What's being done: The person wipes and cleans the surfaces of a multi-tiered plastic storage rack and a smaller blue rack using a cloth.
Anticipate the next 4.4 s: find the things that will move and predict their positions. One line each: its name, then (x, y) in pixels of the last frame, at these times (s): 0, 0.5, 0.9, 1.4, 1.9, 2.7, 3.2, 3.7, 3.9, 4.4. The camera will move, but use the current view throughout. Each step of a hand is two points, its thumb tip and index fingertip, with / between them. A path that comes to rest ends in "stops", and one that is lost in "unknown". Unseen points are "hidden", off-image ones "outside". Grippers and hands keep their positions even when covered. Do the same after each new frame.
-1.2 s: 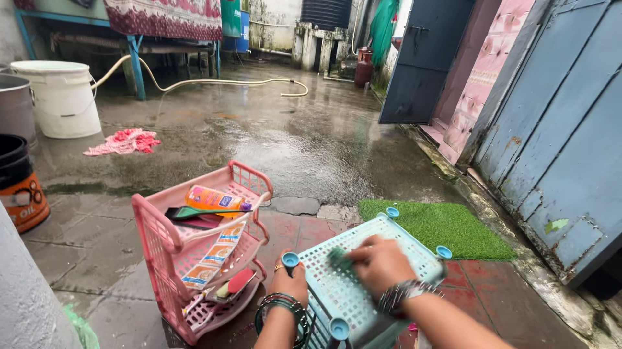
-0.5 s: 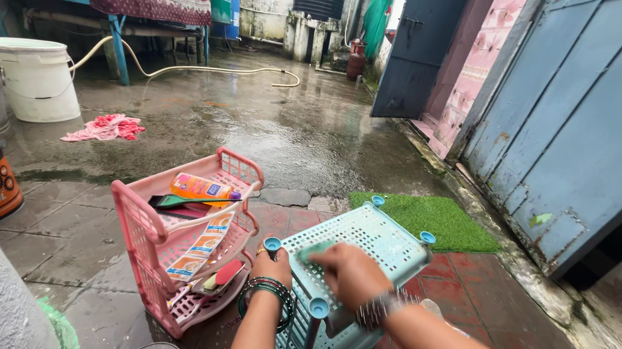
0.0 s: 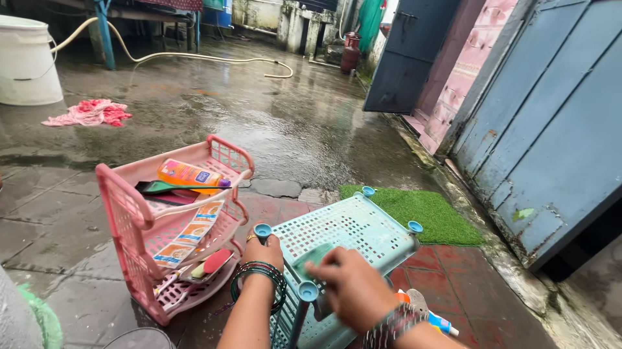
light blue plastic rack: (330, 260) (332, 262) (342, 263) (343, 260) (341, 259) (342, 264) (337, 263) (322, 276) (324, 268) (345, 269)
green scrub pad: (313, 262) (301, 237) (297, 230) (299, 219) (310, 220) (319, 267) (322, 273) (387, 248) (327, 260) (342, 250)
left hand: (272, 237)/(260, 227) (274, 236)/(265, 226) (282, 237)/(271, 224) (282, 236)/(270, 221) (281, 236)/(269, 220) (281, 236)/(271, 223) (278, 237)/(267, 228) (264, 236)/(238, 220) (323, 303)/(309, 241) (329, 277)/(322, 242)
right hand: (331, 290)/(311, 274) (323, 254)/(303, 243) (311, 246)/(294, 232) (314, 229)/(301, 226) (324, 236)/(304, 224) (343, 295)/(308, 278) (343, 298)/(314, 284) (403, 261)/(392, 244) (330, 289)/(319, 273) (362, 270)/(347, 255)

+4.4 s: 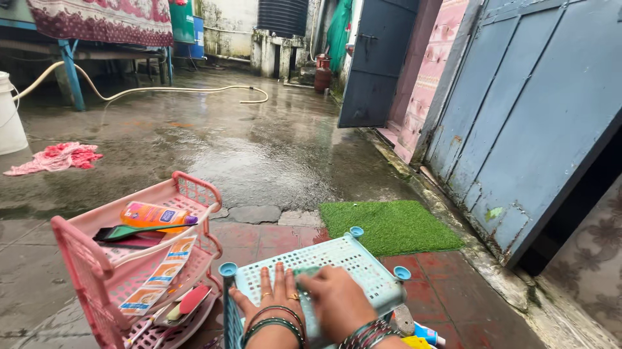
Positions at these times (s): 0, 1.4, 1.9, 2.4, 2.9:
green scrub pad: (305, 275) (347, 249) (330, 287) (322, 301) (347, 285)
left hand: (294, 305)/(286, 270) (318, 347)/(290, 272) outside/(292, 272) outside/(291, 275) (311, 313)/(289, 283)
right hand: (326, 293)/(310, 280) (349, 246)/(355, 248) (334, 323)/(318, 298) (335, 327)/(323, 311) (355, 308)/(343, 288)

